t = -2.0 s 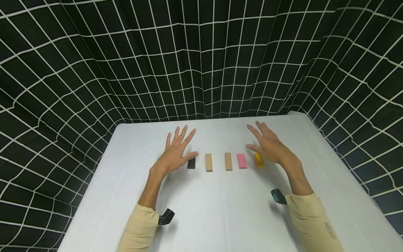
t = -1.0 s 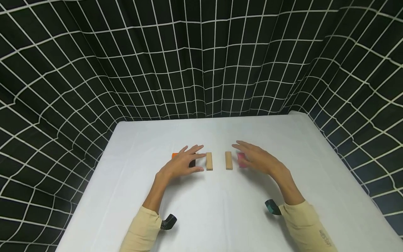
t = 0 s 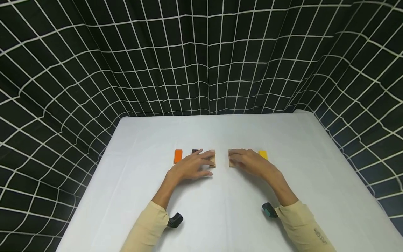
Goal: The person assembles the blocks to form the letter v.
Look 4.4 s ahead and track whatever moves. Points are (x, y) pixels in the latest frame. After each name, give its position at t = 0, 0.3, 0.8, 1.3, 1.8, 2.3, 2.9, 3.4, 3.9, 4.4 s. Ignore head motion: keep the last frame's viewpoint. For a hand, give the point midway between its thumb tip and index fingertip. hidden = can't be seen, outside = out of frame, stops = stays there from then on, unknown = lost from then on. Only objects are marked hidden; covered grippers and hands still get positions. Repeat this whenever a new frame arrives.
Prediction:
right hand: (237, 162) (240, 163) (237, 163) (234, 166) (233, 165) (238, 169) stops

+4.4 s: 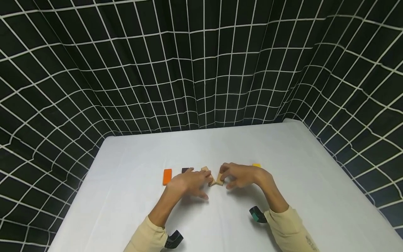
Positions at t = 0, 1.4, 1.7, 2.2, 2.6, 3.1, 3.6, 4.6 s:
pink block: hidden hidden (239, 174) (240, 176) (240, 177) (239, 175) (234, 159) (227, 158)
right hand: (228, 186) (229, 174) (240, 171) (243, 180) (243, 182) (241, 178) (236, 162) (231, 161)

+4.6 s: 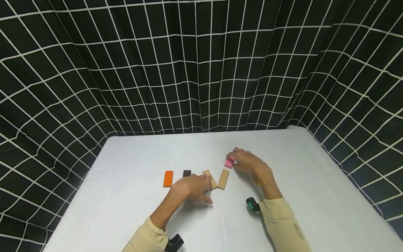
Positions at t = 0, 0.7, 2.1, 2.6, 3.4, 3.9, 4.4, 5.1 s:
right hand: (234, 164) (232, 167) (235, 165) (244, 160) (263, 184) (265, 188) (265, 184) (261, 177)

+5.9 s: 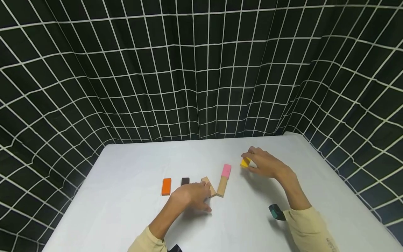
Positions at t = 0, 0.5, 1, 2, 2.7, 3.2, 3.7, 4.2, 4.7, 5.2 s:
yellow block: (246, 162) (233, 159) stops
right hand: (248, 165) (236, 160) (233, 162) (235, 163) (236, 167) (237, 165) (238, 168) stops

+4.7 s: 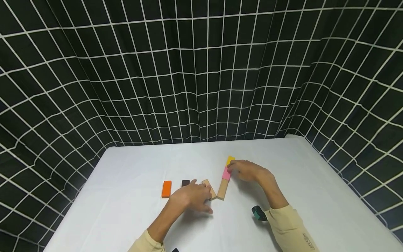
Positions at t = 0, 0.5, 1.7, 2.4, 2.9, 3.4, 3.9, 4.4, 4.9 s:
dark brown block: (185, 183) (185, 183) (185, 183) (185, 189) (185, 189) (187, 188) (196, 173) (200, 172) (201, 172)
left hand: (214, 207) (213, 207) (193, 187) (190, 191) (190, 192) (194, 190) (201, 174) (207, 172) (207, 171)

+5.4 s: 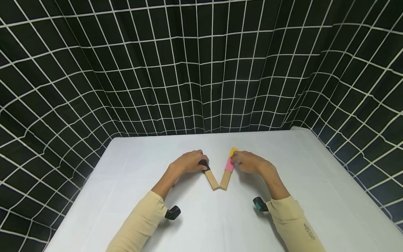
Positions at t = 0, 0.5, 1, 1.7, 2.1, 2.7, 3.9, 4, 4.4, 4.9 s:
orange block: (173, 185) (173, 185) (173, 185) (173, 185) (169, 181) (174, 180) (198, 151) (199, 153) stops
left hand: (212, 167) (212, 164) (205, 160) (180, 179) (175, 185) (180, 183) (204, 153) (206, 153) (207, 155) (208, 157)

